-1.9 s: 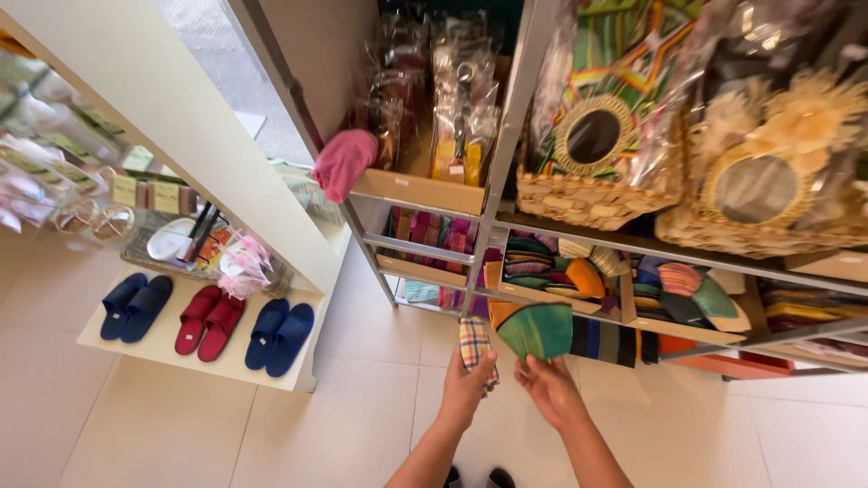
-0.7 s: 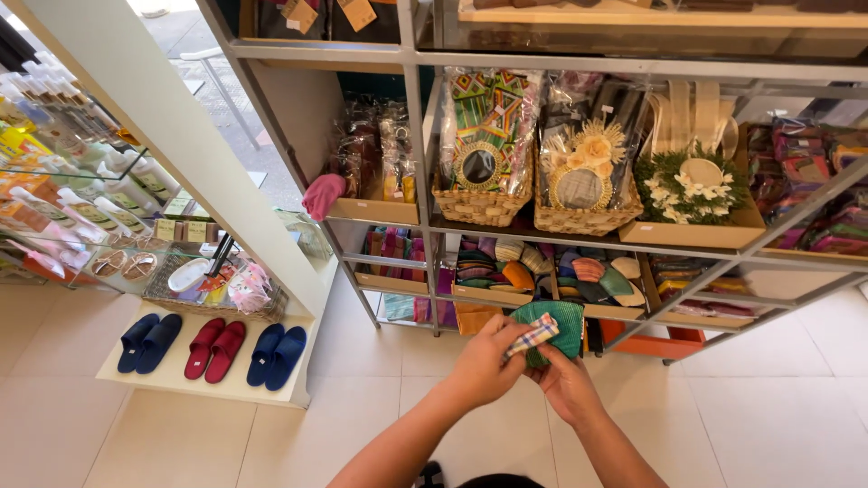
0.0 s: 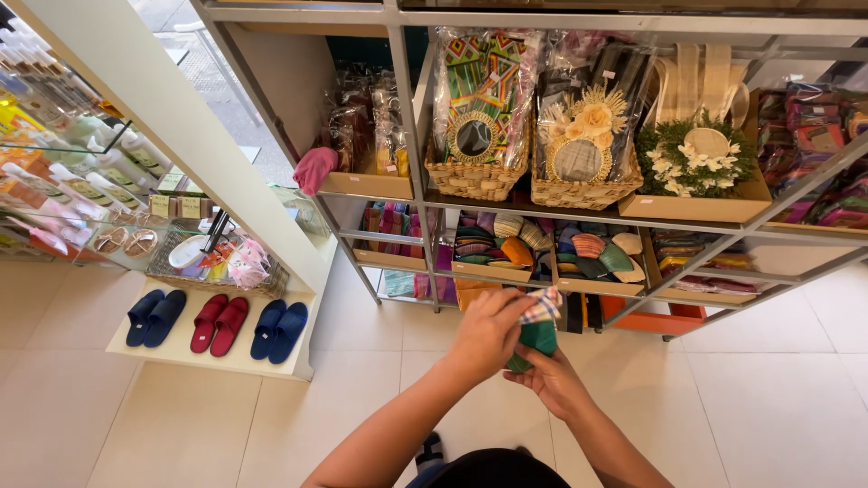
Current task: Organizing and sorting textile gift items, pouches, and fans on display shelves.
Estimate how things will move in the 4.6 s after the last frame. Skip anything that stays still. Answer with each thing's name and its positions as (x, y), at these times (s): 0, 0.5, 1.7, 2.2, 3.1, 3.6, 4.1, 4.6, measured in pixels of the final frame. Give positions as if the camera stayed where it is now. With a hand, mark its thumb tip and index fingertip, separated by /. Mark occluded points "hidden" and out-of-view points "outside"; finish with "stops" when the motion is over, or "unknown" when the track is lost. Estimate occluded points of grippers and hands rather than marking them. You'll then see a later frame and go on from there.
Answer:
plaid folded cloth: (541, 306) (522, 293) (463, 306) (466, 326) (466, 271) (471, 258) (473, 275) (476, 289)
green woven pouch: (534, 342) (526, 331) (464, 330) (467, 316) (483, 251) stops
left hand: (515, 326)/(531, 301) (495, 305)/(513, 287) (443, 320)/(458, 302) (449, 338)/(467, 325) (462, 275)/(458, 262) (466, 261)/(462, 249) (469, 276)/(467, 269) (472, 289)/(471, 281)
right hand: (525, 347)/(519, 336) (532, 331)/(521, 323) (478, 333)/(481, 330) (488, 339)/(483, 334) (492, 263)/(491, 265) (493, 253)/(490, 259) (524, 261)/(517, 271) (528, 265)/(523, 273)

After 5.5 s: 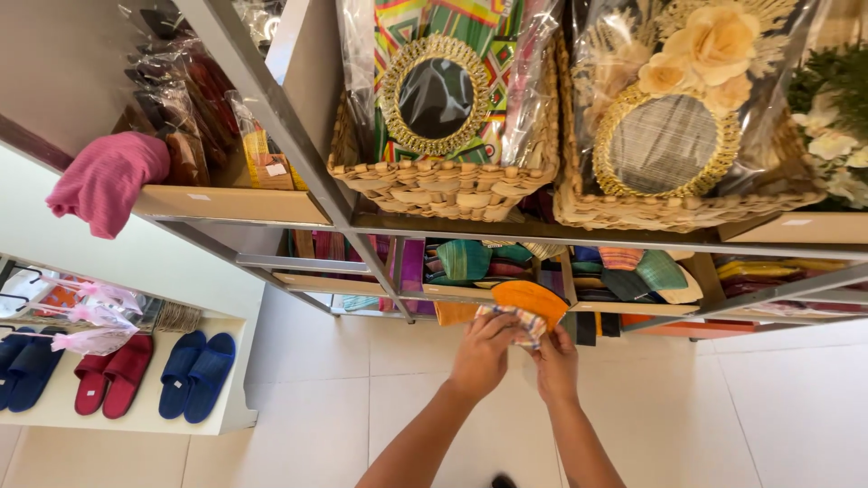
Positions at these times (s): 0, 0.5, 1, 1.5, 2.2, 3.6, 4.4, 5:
plaid folded cloth: (518, 324) (482, 373) (485, 327) (493, 290) (498, 264) (541, 252) (531, 255) (522, 326)
orange woven pouch: (530, 302) (514, 370) (530, 299) (515, 269) stops
yellow striped woven pouch: (542, 251) (542, 251) (542, 251) (542, 251) (542, 251) (542, 251) (551, 242) (531, 316)
left hand: (503, 343)/(521, 331) (491, 357)/(510, 343) (479, 327)/(479, 312) (491, 291)/(490, 277) (492, 258)/(494, 256) (538, 238)/(533, 232) (527, 240)/(525, 243) (522, 317)/(528, 309)
right hand: (544, 330)/(545, 321) (537, 375)/(524, 364) (543, 310)/(544, 317) (529, 276)/(531, 285) (551, 249)/(567, 243) (576, 238)/(575, 236) (595, 241)/(594, 237) (576, 326)/(579, 320)

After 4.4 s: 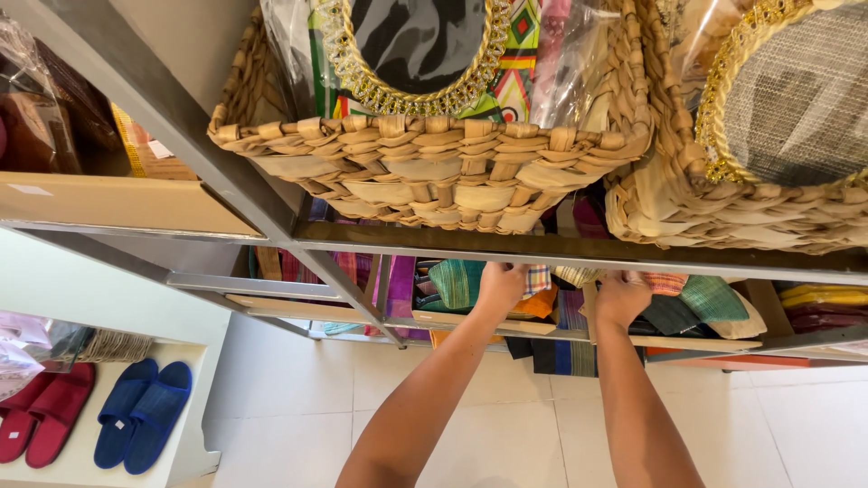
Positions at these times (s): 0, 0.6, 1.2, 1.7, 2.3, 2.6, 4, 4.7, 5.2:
plaid folded cloth: (534, 281) (524, 395) outside hidden hidden hidden hidden hidden hidden
magenta woven pouch: hidden (580, 339) outside outside hidden outside hidden hidden hidden
yellow striped woven pouch: (574, 277) (561, 396) outside hidden hidden hidden hidden hidden hidden
left hand: (529, 261)/(526, 264) (525, 383)/(534, 367) outside unknown
right hand: (617, 264)/(616, 258) (601, 392)/(603, 380) outside outside unknown

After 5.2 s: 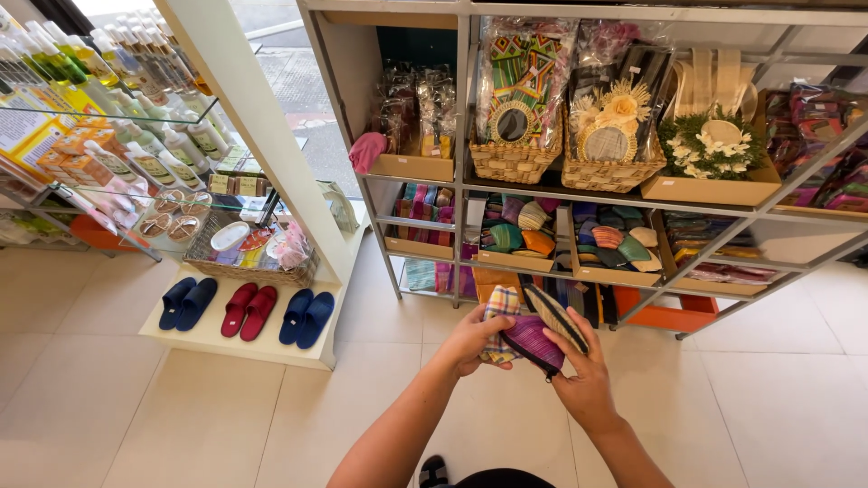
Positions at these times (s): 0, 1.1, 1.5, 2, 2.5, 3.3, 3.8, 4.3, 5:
plaid folded cloth: (499, 324) (513, 293) (578, 348) (553, 323) (496, 301) (480, 323) (461, 297) (474, 300) (522, 331)
magenta woven pouch: (533, 343) (535, 319) (527, 311) (547, 344) (551, 309) (512, 330) (488, 306) (493, 319) hidden
yellow striped woven pouch: (556, 319) (540, 347) (566, 321) (569, 326) (589, 317) (550, 307) (535, 329) (530, 320) (521, 314)
left hand: (509, 319)/(509, 304) (499, 304)/(500, 288) (553, 357)/(569, 342) (535, 328)/(552, 317) (487, 303)/(496, 286) (495, 323)/(488, 301) (490, 312)/(477, 284) (471, 300)/(485, 295) (512, 346)/(519, 321)
right hand: (550, 366)/(544, 329) (551, 329)/(544, 329) (548, 352)/(549, 342) (542, 346)/(550, 330) (573, 320)/(563, 316) (533, 358)/(544, 316) (545, 341)/(538, 325) (546, 331)/(528, 321) (530, 337)/(528, 328)

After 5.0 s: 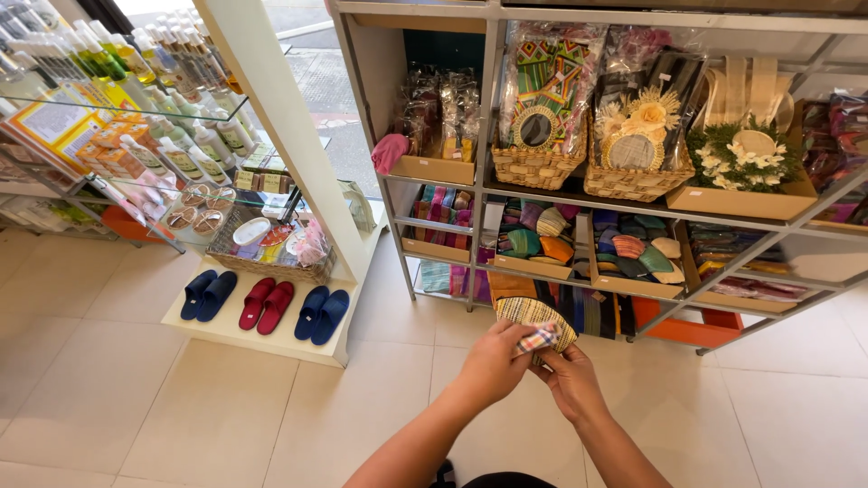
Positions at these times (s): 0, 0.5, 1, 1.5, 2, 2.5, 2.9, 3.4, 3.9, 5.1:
plaid folded cloth: (537, 339) (568, 340) (537, 348) (493, 322) (496, 311) (554, 336) (522, 301) (637, 373) (606, 348) (491, 225)
magenta woven pouch: hidden hidden hidden (525, 355) (556, 326) hidden hidden hidden hidden (555, 196)
yellow striped woven pouch: (536, 321) (534, 316) (559, 320) (533, 322) (516, 306) (563, 309) (561, 338) (587, 361) (617, 378) (544, 219)
left hand: (526, 353)/(534, 329) (549, 352)/(566, 336) (524, 354)/(542, 348) (510, 322)/(508, 316) (514, 319)/(498, 299) (558, 351)/(560, 330) (516, 292)/(518, 278) (621, 381)/(632, 363) (589, 363)/(608, 341) (482, 224)/(485, 214)
right hand: (545, 345)/(542, 336) (553, 356)/(552, 338) (575, 334)/(568, 329) (546, 340)/(540, 333) (557, 335)/(563, 320) (582, 336)/(570, 327) (577, 346)/(567, 342) (615, 379)/(602, 372) (632, 380)/(619, 378) (559, 226)/(559, 222)

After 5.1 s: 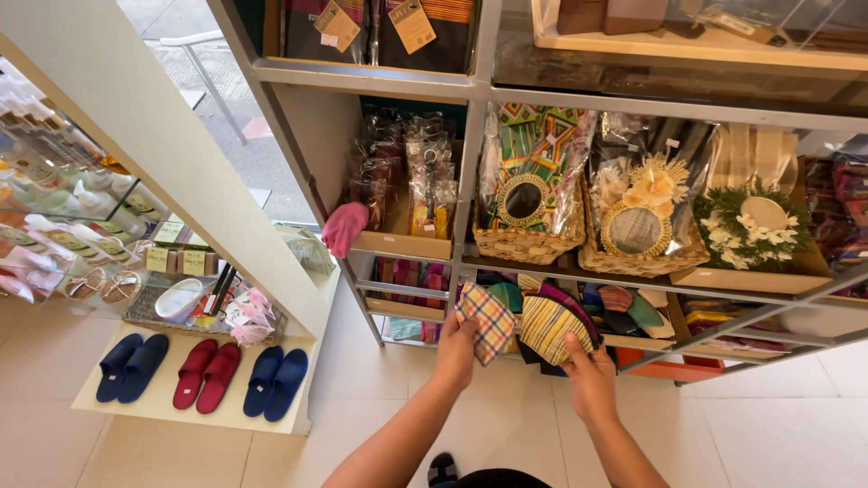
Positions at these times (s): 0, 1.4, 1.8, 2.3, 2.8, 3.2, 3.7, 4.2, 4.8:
plaid folded cloth: (486, 323) (503, 222) (496, 205) (492, 225) (504, 224) (505, 285) (511, 330) (533, 368) (507, 385)
magenta woven pouch: (568, 304) (566, 194) (561, 201) (543, 223) (550, 216) (560, 214) stops
yellow striped woven pouch: (555, 329) (531, 203) (520, 204) (514, 220) stops
left hand: (475, 322)/(477, 307) (515, 192)/(507, 191) (503, 193)/(492, 188) (494, 206)/(487, 199) (504, 217)/(499, 196) (509, 271)/(500, 247) (490, 320)/(479, 295) (528, 374)/(515, 352) (503, 374)/(503, 386)
right hand: (573, 337)/(571, 326) (595, 194)/(582, 190) (576, 203)/(581, 177) (556, 206)/(557, 197) (548, 219)/(546, 208) (525, 287)/(516, 277) (525, 329)/(521, 322) (538, 375)/(535, 357) (524, 376)/(519, 373)

